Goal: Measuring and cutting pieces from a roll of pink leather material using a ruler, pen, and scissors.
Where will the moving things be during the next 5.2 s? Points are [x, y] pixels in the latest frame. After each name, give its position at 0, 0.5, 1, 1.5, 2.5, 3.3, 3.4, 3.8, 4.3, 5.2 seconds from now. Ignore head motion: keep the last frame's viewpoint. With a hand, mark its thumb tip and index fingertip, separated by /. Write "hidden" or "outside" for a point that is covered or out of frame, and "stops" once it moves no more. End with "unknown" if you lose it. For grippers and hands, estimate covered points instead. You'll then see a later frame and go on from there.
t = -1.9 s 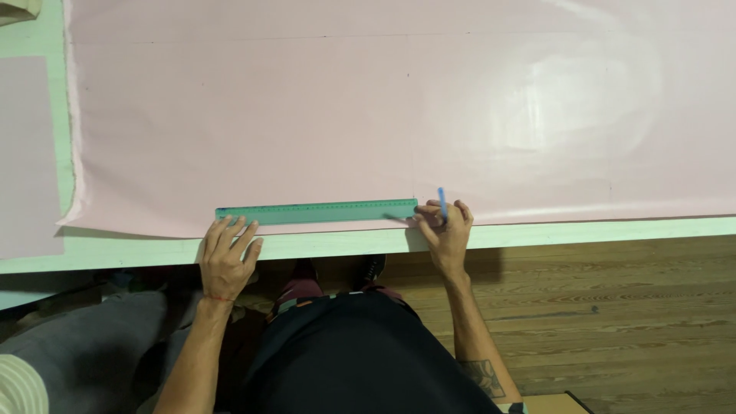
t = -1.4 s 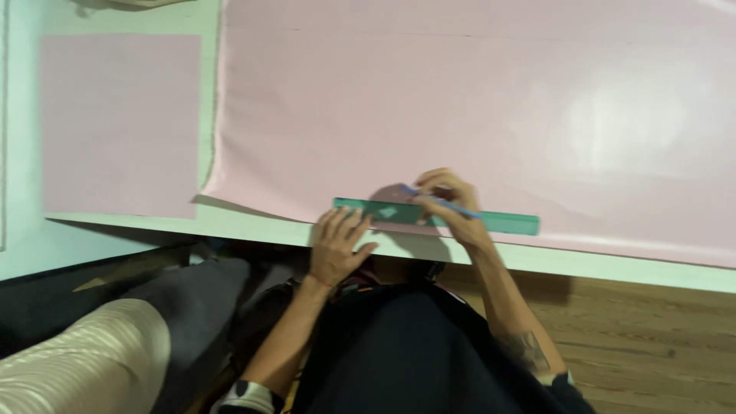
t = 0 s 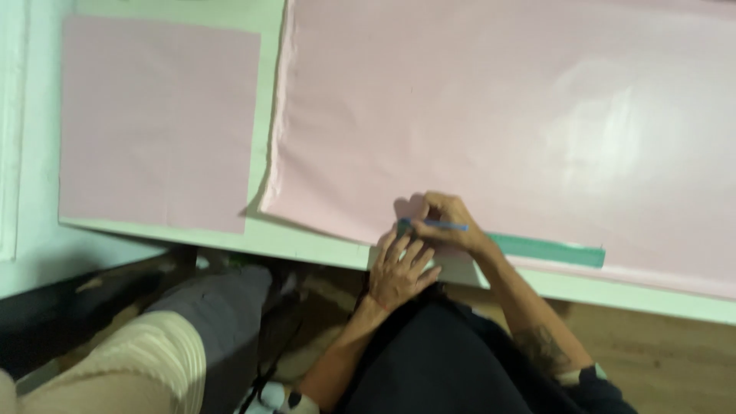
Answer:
green straight ruler: [501, 245] [496, 250] [486, 245] [487, 243] [490, 244] [494, 245] [494, 244] [493, 244] [465, 262] [377, 142]
blue pen: [437, 224] [446, 212] [457, 203] [457, 201] [455, 205] [428, 224] [428, 224] [428, 224] [458, 194] [487, 204]
left hand: [438, 270]/[428, 252] [436, 272]/[429, 248] [437, 270]/[420, 242] [436, 271]/[422, 243] [436, 272]/[426, 246] [438, 273]/[425, 254] [439, 273]/[425, 254] [439, 274]/[425, 255] [417, 272]/[404, 248] [368, 197]/[371, 111]
right hand: [413, 225]/[429, 223] [422, 212]/[434, 212] [431, 200]/[444, 202] [431, 199]/[446, 201] [428, 203]/[444, 204] [406, 225]/[420, 223] [406, 225]/[421, 223] [406, 224]/[420, 223] [436, 188]/[446, 194] [467, 191]/[476, 200]

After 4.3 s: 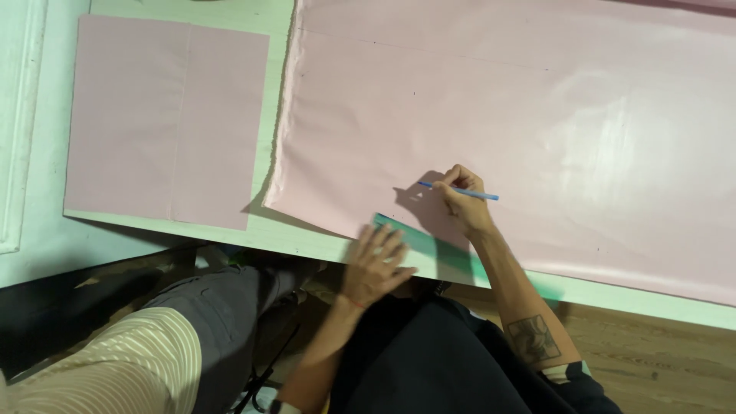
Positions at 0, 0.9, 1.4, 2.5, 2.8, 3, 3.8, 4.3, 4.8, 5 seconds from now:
green straight ruler: [465, 259] [379, 137] [392, 137] stops
blue pen: [459, 191] [488, 201] [486, 202] [487, 202] [487, 202] [486, 200] [484, 181] [451, 87] [433, 66] [429, 99]
left hand: [417, 268]/[403, 244] [369, 192]/[373, 106] [380, 191]/[389, 109] stops
right hand: [437, 185]/[447, 190] [468, 188]/[476, 197] [465, 189]/[475, 199] [465, 191]/[475, 199] [465, 191]/[475, 199] [465, 191]/[475, 200] [462, 171]/[473, 180] [447, 74]/[444, 75] [429, 57]/[429, 57] [425, 89]/[425, 89]

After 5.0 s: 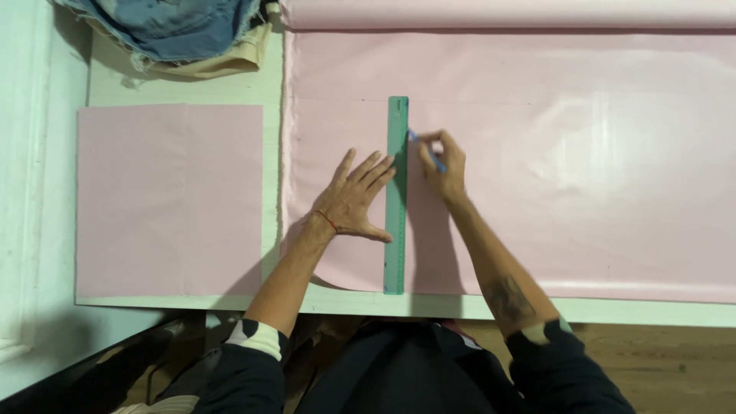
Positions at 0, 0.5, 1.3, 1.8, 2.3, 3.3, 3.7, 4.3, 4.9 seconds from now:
green straight ruler: [397, 194] [396, 187] [329, 178] [382, 176] [405, 190] stops
blue pen: [428, 152] [454, 310] [506, 290] [593, 267] [631, 240] [591, 253] stops
gold-handled scissors: hidden hidden outside outside outside outside outside outside [650, 252]
left hand: [392, 247]/[391, 168] [392, 248]/[395, 166] [344, 223]/[320, 220] [430, 212]/[404, 191] [488, 239]/[452, 216] [633, 7]/outside [651, 1]/outside outside/[671, 28] [650, 256]/[644, 249]
right hand: [422, 143]/[422, 142] [448, 306]/[446, 293] [498, 287]/[496, 277] [591, 279]/[599, 255] [638, 257]/[655, 231] [681, 236]/[677, 232] [665, 241]/[661, 239] [683, 246]/[677, 243] [624, 279]/[630, 261]

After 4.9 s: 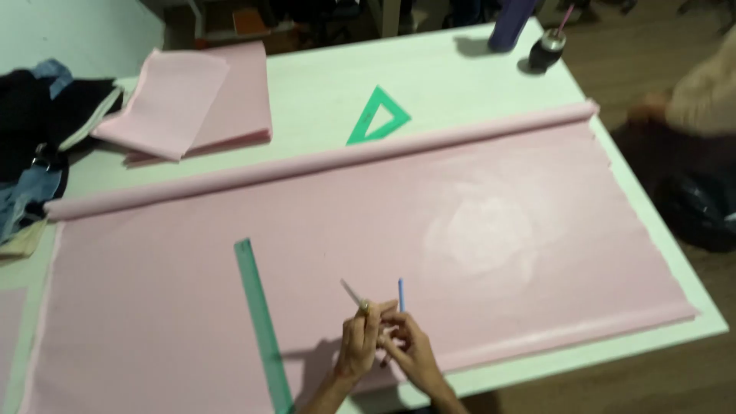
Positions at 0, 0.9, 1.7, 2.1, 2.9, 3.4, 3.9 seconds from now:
gold-handled scissors: [363, 306] outside outside outside [713, 158] [695, 160] [687, 160]
left hand: [372, 309]/[389, 304] outside outside/[720, 251] [692, 222]/[669, 202] [657, 208]/[647, 199] [648, 186]/[643, 188] [658, 175]/[653, 179]
right hand: [382, 338]/[384, 319] outside outside outside [718, 148]/[726, 166] [707, 153]/[709, 172] [696, 156]/[700, 174]

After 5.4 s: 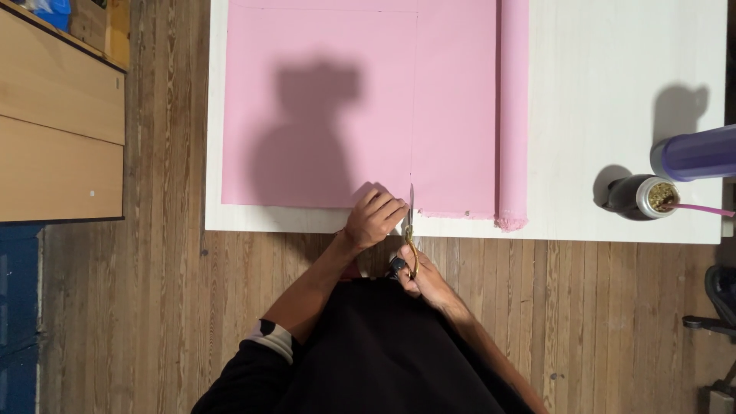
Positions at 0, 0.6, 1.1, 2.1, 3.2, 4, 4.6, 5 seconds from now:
gold-handled scissors: [411, 230] [412, 225] [414, 220] [416, 209] [418, 198] [427, 190] [422, 190] [424, 183]
left hand: [406, 210]/[405, 205] [407, 211]/[406, 206] [406, 213]/[406, 208] [404, 220]/[404, 218] [401, 220]/[404, 219] [408, 224]/[411, 222] [405, 261]/[413, 220] [415, 254]/[415, 220]
right hand: [406, 245]/[400, 263] [408, 238]/[394, 250] [415, 230]/[402, 241] [420, 216]/[403, 233] [423, 199]/[409, 223] [431, 190]/[416, 213] [422, 196]/[405, 199] [427, 189]/[406, 205]

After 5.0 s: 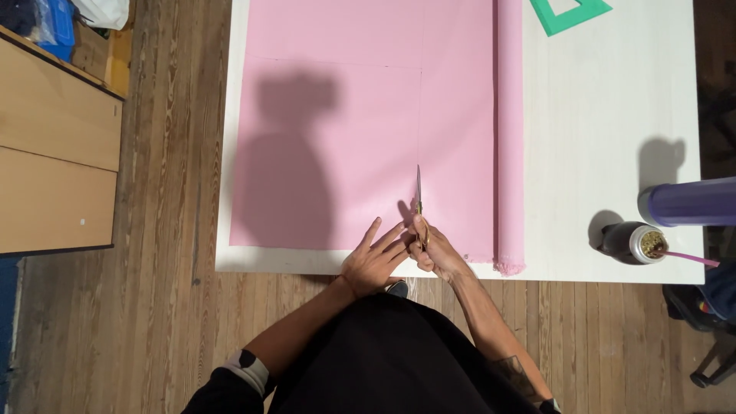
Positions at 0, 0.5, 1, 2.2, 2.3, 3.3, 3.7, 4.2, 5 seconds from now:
gold-handled scissors: [420, 207] [423, 198] [426, 185] [425, 150] [426, 146] [423, 130] [426, 121] [425, 109] [420, 95]
left hand: [414, 281]/[413, 246] [412, 283]/[413, 246] [413, 271]/[416, 247] [411, 288]/[416, 249] [408, 282]/[417, 251] [402, 281]/[418, 258] [403, 279]/[420, 259] [403, 281]/[420, 261] [402, 286]/[417, 267]
right hand: [422, 213]/[403, 230] [423, 204]/[404, 217] [427, 190]/[405, 202] [424, 155]/[404, 169] [424, 152]/[412, 174] [423, 135]/[415, 159] [427, 127]/[419, 152] [423, 113]/[411, 138] [421, 99]/[418, 127]

